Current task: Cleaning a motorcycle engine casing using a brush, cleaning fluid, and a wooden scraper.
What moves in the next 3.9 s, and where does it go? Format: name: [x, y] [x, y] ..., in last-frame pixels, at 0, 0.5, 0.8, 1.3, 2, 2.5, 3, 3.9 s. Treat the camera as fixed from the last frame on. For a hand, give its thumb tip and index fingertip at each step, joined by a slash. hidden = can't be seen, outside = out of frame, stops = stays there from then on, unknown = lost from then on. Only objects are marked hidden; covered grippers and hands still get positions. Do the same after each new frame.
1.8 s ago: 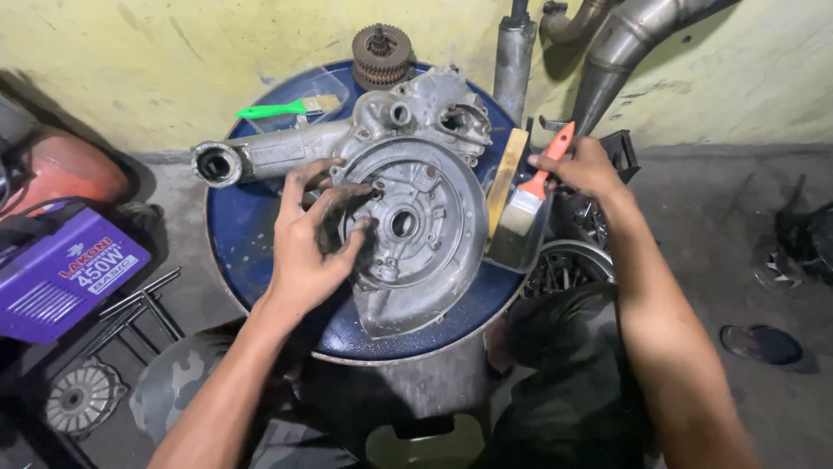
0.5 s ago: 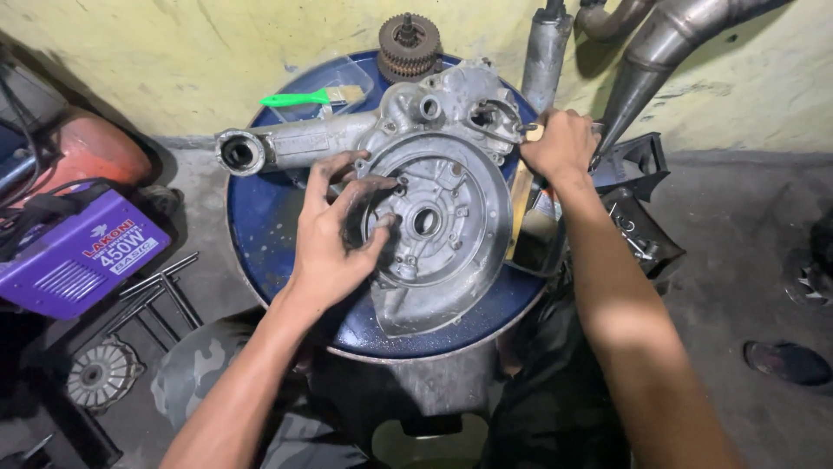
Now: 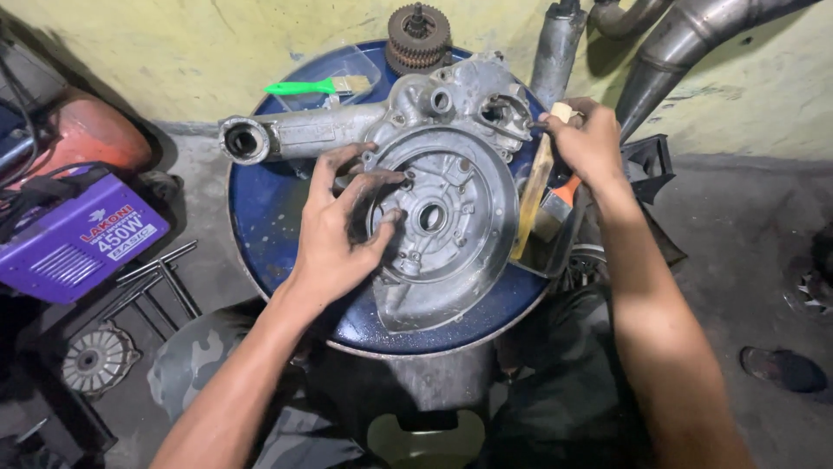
wooden-handled wire brush: [538, 180] [594, 151] [593, 166] [552, 172] [591, 151] [552, 226] [538, 194] [565, 161]
left hand: [395, 208]/[403, 176] [397, 218]/[402, 177] [396, 220]/[403, 177] [395, 196]/[399, 167] [390, 207]/[394, 168] [371, 207]/[378, 174] [371, 216]/[374, 167] [384, 219]/[385, 170]
right hand: [548, 120]/[565, 108] [643, 85]/[660, 69] [659, 91]/[660, 88] [601, 90]/[599, 91] [672, 79]/[668, 79] [580, 143]/[589, 119] [561, 123]/[579, 107] [596, 85]/[605, 77]

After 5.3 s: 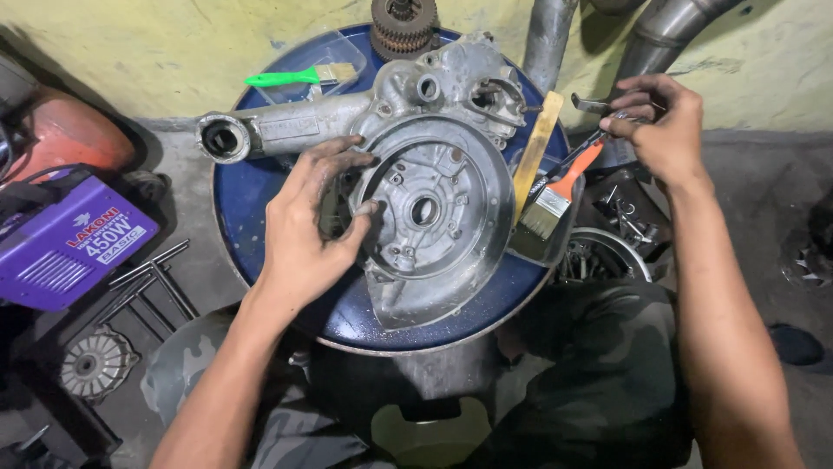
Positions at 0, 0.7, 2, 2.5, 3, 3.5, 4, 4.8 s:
small black brush: [568, 159] [578, 154] [566, 161] [545, 218] [490, 272] [480, 269] [523, 228] [495, 255]
left hand: [368, 212]/[367, 162] [359, 214]/[361, 158] [357, 209]/[359, 156] stops
right hand: [610, 127]/[622, 88] [586, 131]/[581, 128] [599, 121]/[592, 126] [536, 244]/[530, 236] [523, 274]/[507, 268] [516, 268]/[489, 263] [542, 239]/[519, 216] [531, 259]/[524, 252]

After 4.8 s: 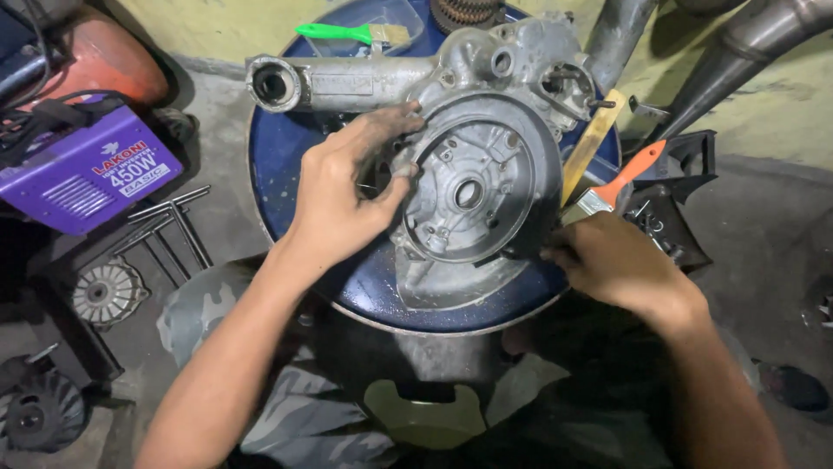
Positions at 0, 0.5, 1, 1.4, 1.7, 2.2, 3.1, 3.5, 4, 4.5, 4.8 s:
small black brush: [527, 253] [473, 274] [461, 284] [443, 273] [452, 277] [438, 294] [462, 301] [504, 305] [485, 298] [461, 301] [561, 234]
left hand: [403, 179]/[415, 124] [404, 175]/[416, 121] [400, 177]/[412, 117] [399, 184]/[409, 124] [399, 187]/[409, 124] [400, 189]/[407, 134] [431, 294]/[387, 243] [422, 298]/[402, 261] [399, 294]/[403, 259] [408, 299]/[403, 257] [441, 312]/[393, 259]
right hand: [566, 263]/[558, 254] [500, 288]/[506, 273] [489, 289]/[494, 294] [471, 286]/[464, 279] [483, 291]/[479, 289] [473, 309]/[468, 316] [496, 315]/[478, 305] [528, 307]/[518, 305] [497, 289]/[496, 290] [460, 294]/[465, 296] [566, 241]/[559, 232]

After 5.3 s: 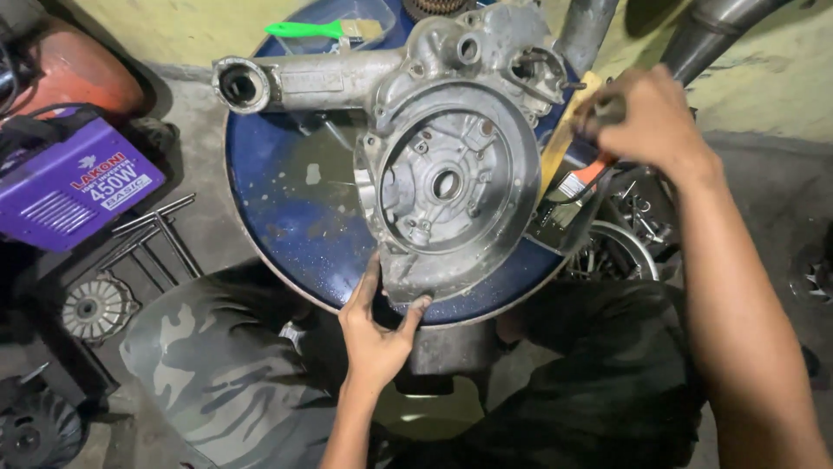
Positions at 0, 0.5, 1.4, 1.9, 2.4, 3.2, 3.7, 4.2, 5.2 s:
wooden-handled wire brush: [564, 133] [572, 122] [687, 97] [692, 104] [678, 118] [681, 120] [691, 128] [437, 245] [447, 193]
left hand: [422, 303]/[377, 257] [421, 308]/[378, 257] [425, 307]/[379, 260] [426, 307]/[380, 259] [424, 308]/[382, 259] [421, 308]/[382, 260] [419, 307]/[379, 257] [401, 303]/[383, 255] [427, 323]/[382, 260]
right hand: [597, 128]/[584, 107] [599, 82]/[619, 64] [769, 32]/[743, 28] [777, 30]/[746, 32] [774, 46]/[737, 61] [775, 47]/[743, 64] [811, 41]/[765, 60] [438, 159]/[437, 162] [495, 104]/[498, 117]

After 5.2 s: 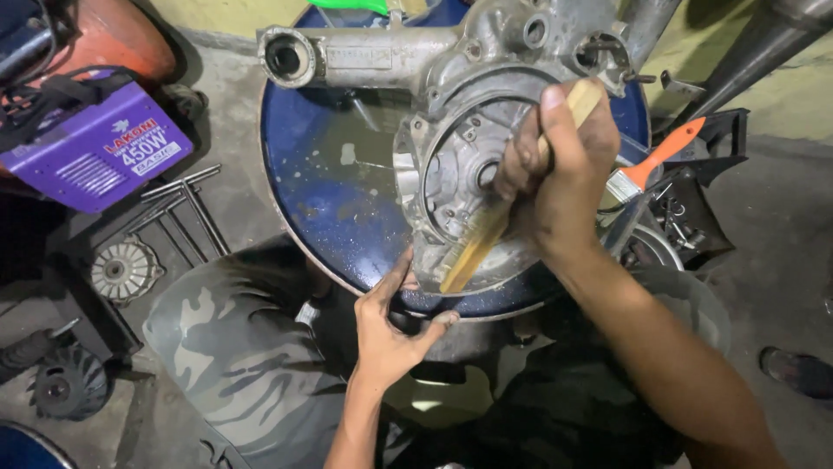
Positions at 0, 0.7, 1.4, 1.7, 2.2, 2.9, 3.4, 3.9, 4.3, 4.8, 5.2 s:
wooden-handled wire brush: [514, 193] [473, 215] [478, 221] [461, 241] [480, 221] [480, 251] [496, 231] [536, 190] [516, 210] [507, 227] [511, 219]
left hand: [451, 320]/[408, 252] [452, 317]/[408, 250] [451, 318]/[409, 251] [452, 320]/[409, 251] [452, 320]/[410, 247] [425, 331]/[417, 250] stops
right hand: [552, 96]/[553, 109] [483, 131]/[491, 135] [482, 138]/[493, 133] [447, 181]/[462, 178] [486, 163]/[499, 145] [464, 209]/[494, 157] [499, 164]/[509, 158] [560, 125]/[579, 123] [535, 140]/[550, 132] [515, 157]/[528, 162] [527, 142]/[539, 145]

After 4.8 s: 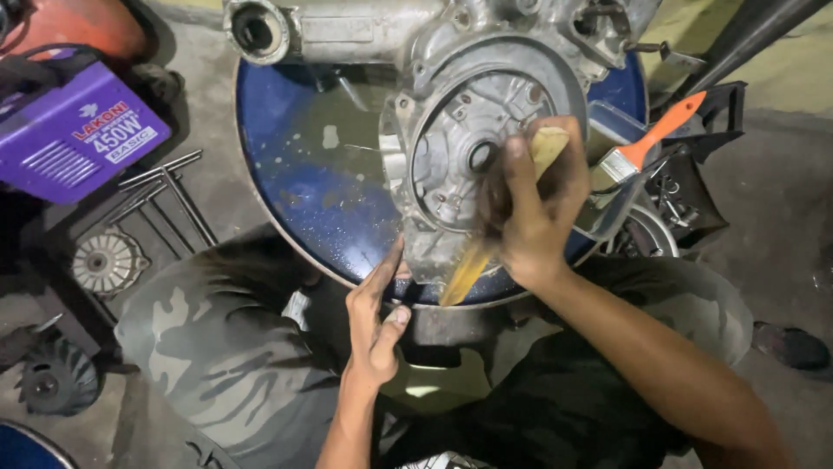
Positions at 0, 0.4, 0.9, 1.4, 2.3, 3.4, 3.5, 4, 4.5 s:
wooden-handled wire brush: [500, 220] [504, 211] [526, 208] [493, 241] [481, 235] [571, 266] [546, 285] [521, 269] [497, 240]
left hand: [409, 326]/[404, 243] [414, 321]/[401, 240] [429, 285]/[402, 238] [426, 290]/[401, 242] [427, 285]/[401, 238] [424, 291]/[398, 242] [423, 290]/[401, 241] [416, 299]/[387, 250] [437, 289]/[454, 233]
right hand: [509, 144]/[523, 149] [522, 128]/[534, 131] [541, 131]/[560, 118] [476, 179]/[491, 166] [453, 171]/[468, 166] [632, 296]/[668, 297] [583, 336]/[618, 324] [581, 293]/[564, 263] [510, 248]/[493, 215]

